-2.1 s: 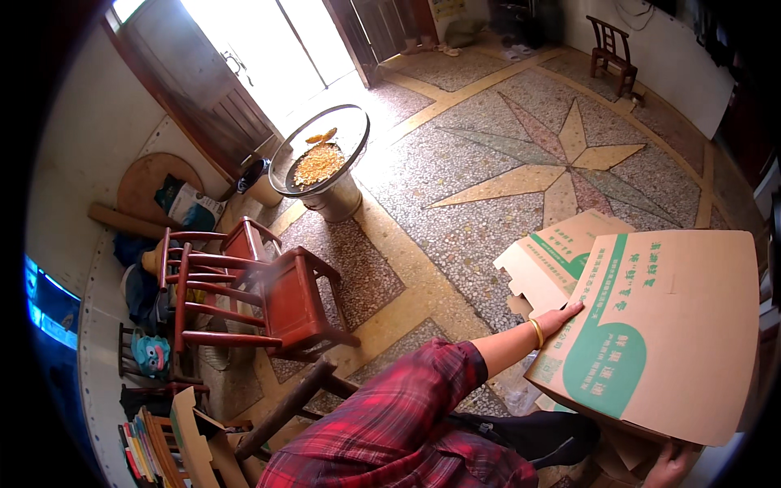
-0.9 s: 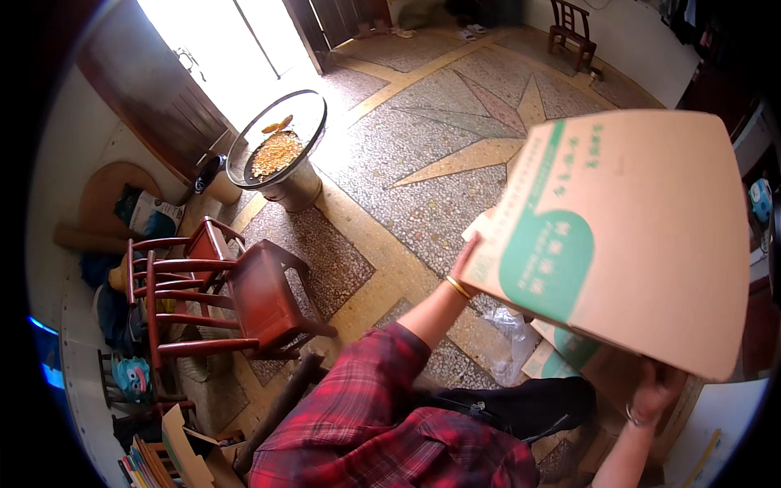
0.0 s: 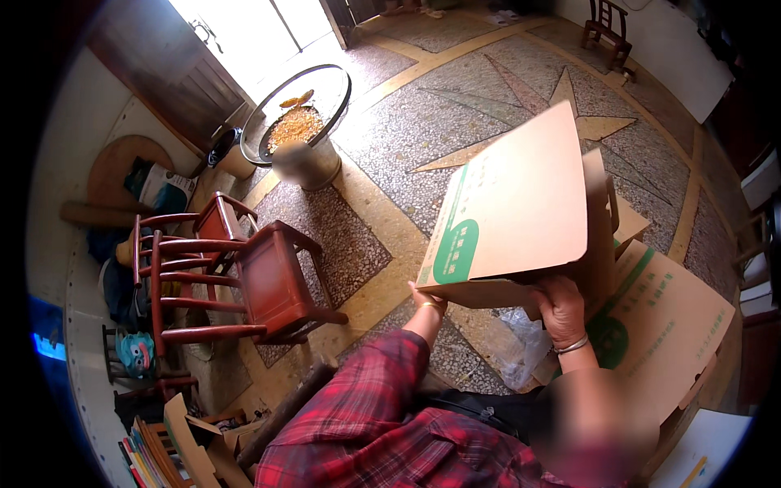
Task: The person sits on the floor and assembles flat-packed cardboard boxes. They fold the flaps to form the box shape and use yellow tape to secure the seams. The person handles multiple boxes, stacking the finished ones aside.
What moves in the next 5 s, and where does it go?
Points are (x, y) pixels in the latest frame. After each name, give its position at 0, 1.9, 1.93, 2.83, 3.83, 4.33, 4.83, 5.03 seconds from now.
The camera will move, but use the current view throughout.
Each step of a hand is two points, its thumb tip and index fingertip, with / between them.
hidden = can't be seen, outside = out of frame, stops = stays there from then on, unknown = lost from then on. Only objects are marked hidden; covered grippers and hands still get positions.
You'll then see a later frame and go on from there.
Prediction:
assembled brown carton with green print: (519, 213) (652, 344) stops
left hand: (408, 282)/(429, 268) (604, 421)/(587, 437) (604, 431)/(586, 447) outside outside outside outside outside
right hand: (533, 293)/(539, 289) outside outside outside/(444, 486) (439, 487)/(429, 480) outside outside outside

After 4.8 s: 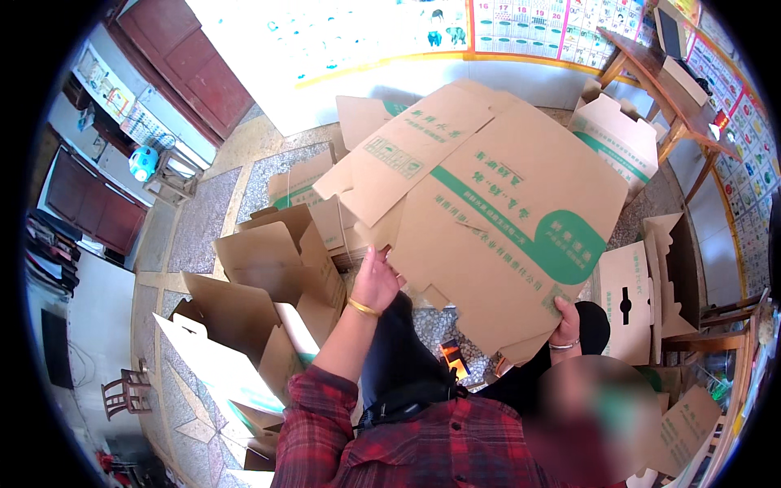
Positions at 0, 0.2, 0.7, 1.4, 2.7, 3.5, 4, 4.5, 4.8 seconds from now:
foldable brown carton with green print: (482, 207) (460, 211) (424, 229) (411, 254) (453, 262) (482, 245) (489, 256) (495, 250) (496, 261)
left hand: (369, 246)/(396, 236) (350, 246)/(375, 236) (368, 247)/(376, 231) (390, 269)/(398, 259) (411, 290)/(415, 300) (397, 231)/(402, 223) (402, 277)/(411, 276) (412, 256)/(419, 257) (401, 281)/(414, 268)
right hand: (558, 300)/(550, 279) (552, 303)/(541, 283) (511, 308)/(525, 272) (492, 303)/(482, 274) (501, 225)/(494, 222) (505, 215)/(501, 213) (511, 244)/(494, 225) (505, 263)/(492, 221) (508, 265)/(501, 241)

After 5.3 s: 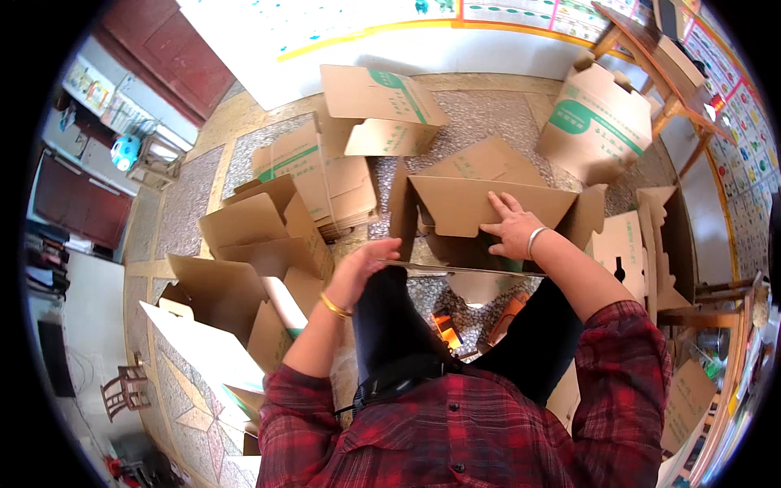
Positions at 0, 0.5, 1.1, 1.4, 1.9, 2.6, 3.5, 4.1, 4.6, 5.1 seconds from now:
left hand: (365, 248)/(387, 240) (396, 214)/(395, 212) (395, 208)/(392, 213) (394, 212)/(393, 204) (385, 236)/(385, 209) (407, 230)/(419, 215) (438, 245)/(438, 213) (424, 175)/(426, 170) (415, 179)/(416, 159) (422, 214)/(413, 208)
right hand: (491, 251)/(482, 228) (510, 224)/(502, 210) (568, 200)/(576, 180) (546, 234)/(563, 191) (549, 241)/(557, 197) (548, 238)/(557, 195) (581, 244)/(586, 216) (573, 238)/(567, 232) (572, 237)/(569, 241) (568, 233)/(585, 217)

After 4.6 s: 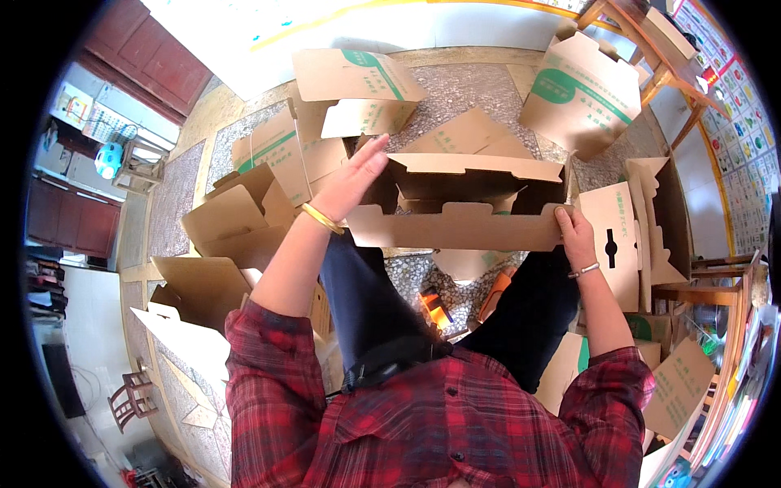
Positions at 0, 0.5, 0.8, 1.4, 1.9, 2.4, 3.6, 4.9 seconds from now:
foldable brown carton with green print: (461, 199) (464, 202) (465, 199) (452, 205) (476, 207) (458, 218) (486, 181) (474, 180)
left hand: (382, 158)/(386, 136) (398, 193)/(389, 188) (401, 174)/(391, 175) (394, 196)/(386, 199) (425, 197)/(416, 197) (407, 198)/(408, 188) (407, 222)/(410, 188) (414, 222)/(407, 180)
right hand: (558, 211)/(556, 216) (553, 207)/(572, 190) (550, 202)/(574, 183) (537, 226)/(554, 183) (488, 228)/(498, 198) (459, 218)/(478, 216) (463, 175)/(476, 138) (562, 188)/(565, 167)

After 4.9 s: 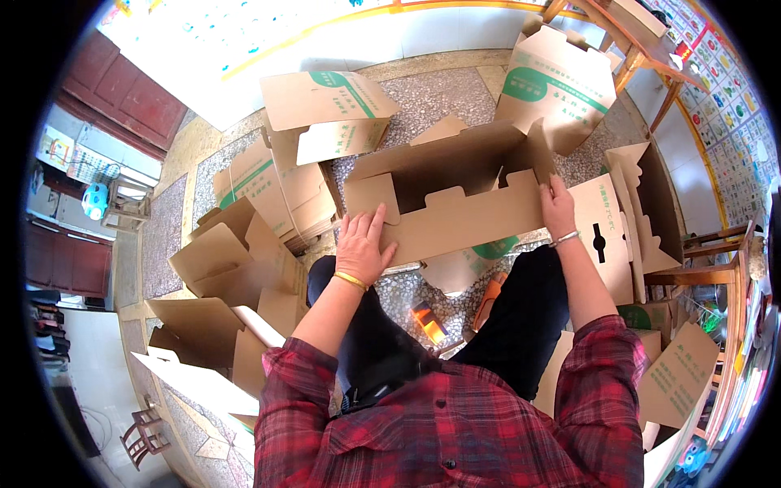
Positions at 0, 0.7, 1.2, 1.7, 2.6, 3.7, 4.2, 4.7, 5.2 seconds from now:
foldable brown carton with green print: (449, 195) (453, 191) (459, 195) (455, 195) (458, 210) stops
left hand: (393, 245)/(380, 204) (408, 196)/(400, 150) (391, 207)/(386, 175) (381, 214)/(376, 185) (384, 224)/(373, 195) (397, 226)/(368, 188) (369, 215)/(363, 202) (408, 245)/(391, 203) (388, 213)/(389, 206)
right hand: (540, 191)/(542, 169) (537, 216)/(534, 187) (525, 224)/(530, 196) (523, 176)/(526, 153) (530, 193)/(535, 168) (502, 158)/(498, 127) (489, 210)/(482, 199) (486, 233)/(479, 207) (526, 212)/(547, 180)

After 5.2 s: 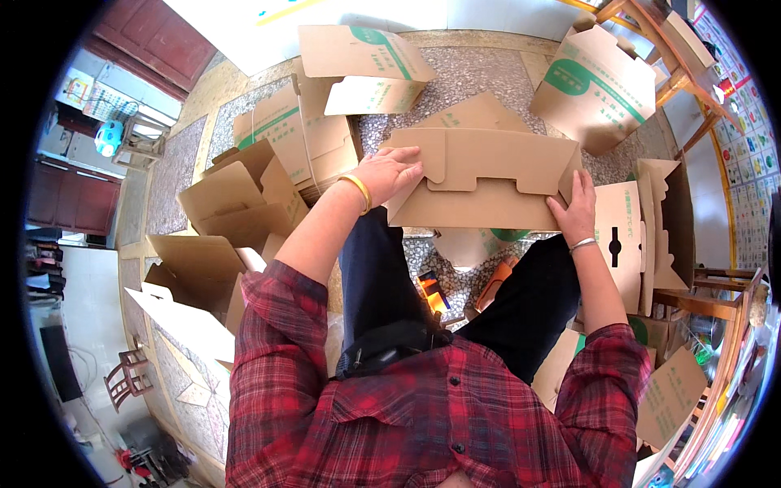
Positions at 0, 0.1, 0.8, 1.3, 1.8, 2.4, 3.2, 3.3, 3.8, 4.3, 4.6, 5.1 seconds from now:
left hand: (416, 171)/(417, 166) (417, 168)/(417, 164) (468, 196)/(450, 143) (452, 186)/(430, 145) (505, 167)/(489, 142) (511, 168)/(497, 149) (403, 155)/(392, 119) (382, 159)/(361, 136) (408, 161)/(402, 158) (415, 163)/(403, 149) (411, 161)/(392, 150) (409, 155)/(388, 147)
right hand: (552, 198)/(578, 170) (553, 196)/(579, 170) (560, 196)/(575, 170) (563, 186)/(569, 160) (564, 195)/(572, 171) (585, 200)/(588, 198) (566, 191)/(564, 176) (562, 188)/(560, 172) (563, 188)/(570, 166) (551, 190)/(555, 180) (546, 202)/(550, 193) (555, 186)/(559, 178)

